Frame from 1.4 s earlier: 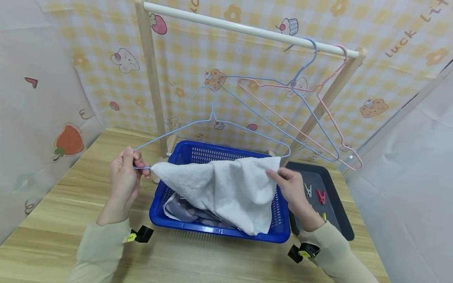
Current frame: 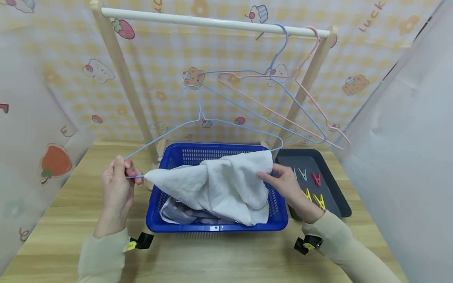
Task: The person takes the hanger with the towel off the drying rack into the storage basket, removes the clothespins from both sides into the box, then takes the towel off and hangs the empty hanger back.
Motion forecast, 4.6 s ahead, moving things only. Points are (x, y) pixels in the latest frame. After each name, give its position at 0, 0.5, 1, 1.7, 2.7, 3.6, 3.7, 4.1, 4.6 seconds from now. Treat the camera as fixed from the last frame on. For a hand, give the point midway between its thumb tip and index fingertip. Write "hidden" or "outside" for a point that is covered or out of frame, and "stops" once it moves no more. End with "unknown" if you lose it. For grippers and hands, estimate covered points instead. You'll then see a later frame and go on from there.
light blue wire hanger: (202, 119) (203, 121) (203, 117) (201, 115) (194, 110) (210, 123) (210, 123) (213, 123) (238, 68)
left hand: (120, 161) (120, 160) (121, 160) (118, 159) (113, 158) (122, 161) (122, 161) (128, 161) (143, 171)
right hand: (256, 172) (255, 175) (258, 173) (257, 176) (253, 194) (270, 143) (269, 145) (274, 141) (300, 105)

